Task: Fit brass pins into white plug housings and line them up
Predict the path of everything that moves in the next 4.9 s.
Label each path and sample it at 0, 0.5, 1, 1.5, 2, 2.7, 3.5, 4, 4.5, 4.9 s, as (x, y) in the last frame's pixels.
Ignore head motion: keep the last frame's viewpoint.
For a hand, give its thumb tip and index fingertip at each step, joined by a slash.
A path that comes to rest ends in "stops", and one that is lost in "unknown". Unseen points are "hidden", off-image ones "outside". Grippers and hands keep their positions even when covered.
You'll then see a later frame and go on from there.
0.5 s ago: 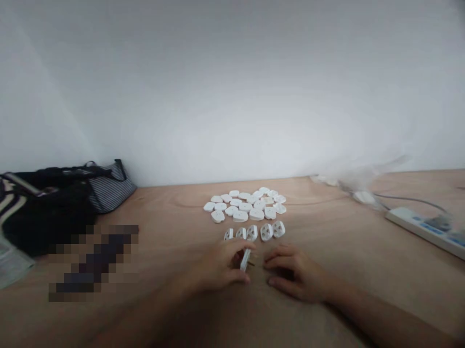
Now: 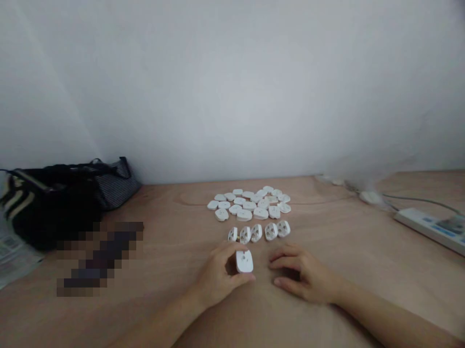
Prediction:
white plug housing: (244, 261) (212, 238) (215, 241) stops
white plug housing: (232, 235) (232, 235) (232, 235) (246, 255) (260, 262) (229, 241) stops
white plug housing: (245, 235) (245, 235) (245, 235) (245, 235) (245, 235) (245, 235) (245, 235) (274, 251) (267, 261) (279, 248)
left hand: (252, 278)/(247, 253) (226, 249)/(218, 230) (231, 256)/(234, 224) (248, 268)/(250, 245) (265, 279)/(266, 256) (231, 252)/(237, 228) (228, 249)/(232, 234) (244, 278)/(257, 273) (238, 272)/(247, 255) (251, 287)/(263, 262)
right hand: (277, 284)/(269, 272) (277, 283)/(269, 273) (277, 285)/(268, 273) (280, 271)/(273, 264) (282, 267)/(274, 261) (282, 267)/(273, 262) (243, 247)/(239, 226) (275, 261)/(266, 238) (266, 282)/(255, 248) (278, 262)/(269, 238)

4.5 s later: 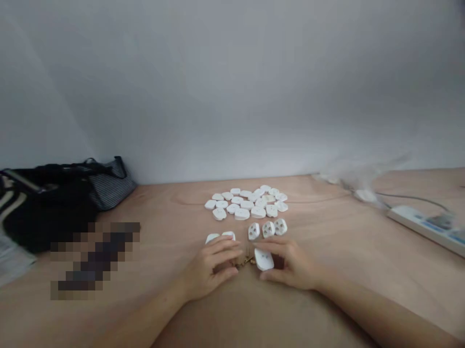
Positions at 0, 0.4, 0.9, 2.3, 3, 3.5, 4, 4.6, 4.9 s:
white plug housing: (264, 259) (276, 246) (272, 249) (242, 237) stops
white plug housing: (254, 231) (254, 231) (254, 231) (271, 246) (270, 259) (269, 255) (268, 253) (271, 245) (271, 225)
left hand: (236, 271)/(245, 254) (248, 285)/(260, 260) (255, 259)/(258, 245) (241, 245)/(244, 222) (263, 278)/(271, 256) (263, 277)/(271, 253) (256, 257)/(257, 248) (249, 248)/(252, 248) (258, 262)/(261, 255)
right hand: (263, 279)/(252, 247) (275, 260)/(266, 236) (272, 264)/(275, 243) (277, 258)/(264, 235) (274, 276)/(267, 247) (273, 272)/(264, 232) (272, 268)/(264, 241) (273, 259)/(269, 239) (272, 233)/(272, 220)

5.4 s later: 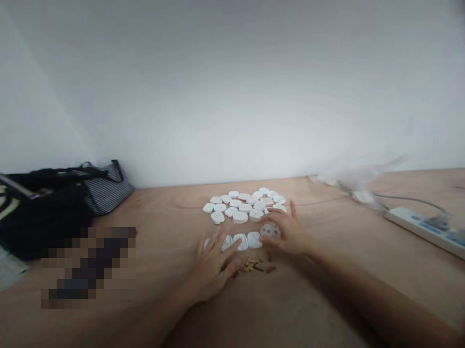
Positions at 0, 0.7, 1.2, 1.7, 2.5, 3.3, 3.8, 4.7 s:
white plug housing: (267, 231) (272, 257) (273, 256) (269, 234) stops
white plug housing: (276, 232) (276, 232) (276, 232) (276, 232) (287, 226) (290, 231) (282, 236) (286, 231)
left hand: (237, 261)/(242, 239) (224, 254)/(231, 238) (230, 258)/(236, 244) (232, 262)/(236, 240) (238, 264)/(242, 239) (239, 276)/(246, 252) (230, 266)/(232, 241) (226, 268)/(231, 266)
right hand: (261, 242)/(260, 225) (277, 269)/(262, 246) (282, 269)/(263, 240) (270, 246)/(267, 229) (287, 236)/(281, 223) (287, 238)/(287, 228) (286, 240)/(284, 227) (276, 271)/(266, 246)

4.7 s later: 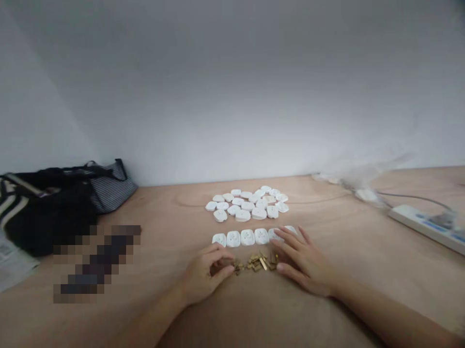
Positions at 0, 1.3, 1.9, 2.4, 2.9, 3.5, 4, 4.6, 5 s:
white plug housing: (219, 241) (256, 253) (258, 248) (262, 249) stops
brass pin: hidden hidden hidden (232, 267) (235, 239) (251, 254) (252, 255) stops
left hand: (230, 265)/(235, 263) (242, 263)/(238, 239) (231, 264)/(234, 266) (232, 270)/(231, 273) (234, 241)/(240, 236) (249, 256)/(253, 254) (250, 260)/(256, 255) (242, 257)/(248, 247) (234, 253)/(243, 244)
right hand: (279, 267)/(269, 243) (258, 274)/(253, 245) (261, 269)/(259, 244) (263, 269)/(260, 245) (263, 272)/(258, 246) stops

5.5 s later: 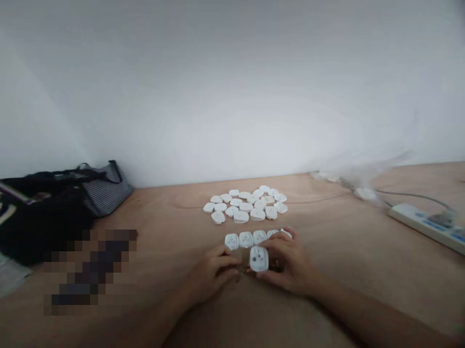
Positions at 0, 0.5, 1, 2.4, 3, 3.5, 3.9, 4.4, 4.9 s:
white plug housing: (259, 258) (255, 263) (254, 267) (251, 264) (251, 263) (251, 262) (251, 261) (249, 264) (250, 265)
brass pin: (255, 259) (250, 262) hidden (248, 265) stops
brass pin: (239, 268) (246, 256) (251, 259) (248, 255) stops
brass pin: hidden hidden hidden hidden (269, 273) (265, 253) (258, 261) (255, 261) (254, 263)
left hand: (237, 270)/(244, 270) (242, 255)/(243, 259) (250, 257)/(249, 261) (257, 283)/(254, 251) (256, 283)/(253, 251) (257, 281)/(252, 251) (258, 280)/(251, 252) (260, 277)/(253, 253) (253, 277)/(252, 248)
right hand: (259, 276)/(258, 251) (256, 282)/(254, 251) (255, 287)/(251, 253) (269, 269)/(271, 271) (270, 277)/(272, 277) (269, 254)/(263, 255) (261, 262)/(260, 262) (257, 272)/(251, 254) (257, 279)/(250, 252)

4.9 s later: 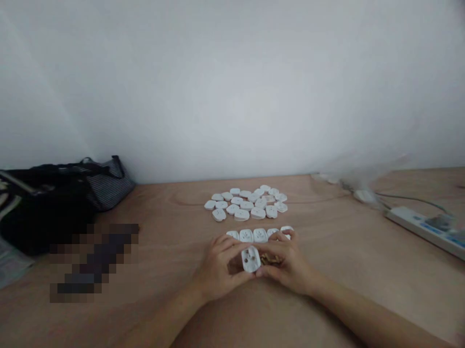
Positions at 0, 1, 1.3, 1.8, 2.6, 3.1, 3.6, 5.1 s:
white plug housing: (251, 259) (219, 238) stops
white plug housing: (232, 235) (232, 235) (232, 235) (259, 260) (259, 259) (258, 262) (259, 258) (256, 269)
brass pin: hidden hidden hidden hidden (246, 258) (253, 261) (254, 258) (251, 270)
left hand: (252, 272)/(253, 245) (230, 251)/(234, 226) (234, 251)/(237, 227) (254, 276)/(257, 250) (240, 257)/(244, 260) (248, 264)/(255, 266) (241, 258)/(245, 256) (251, 262)/(257, 262)
right hand: (256, 274)/(250, 248) (267, 258)/(265, 252) (265, 261)/(264, 251) (260, 280)/(254, 248) (262, 279)/(256, 251) (260, 283)/(253, 253) (261, 277)/(256, 249) (261, 291)/(251, 254)

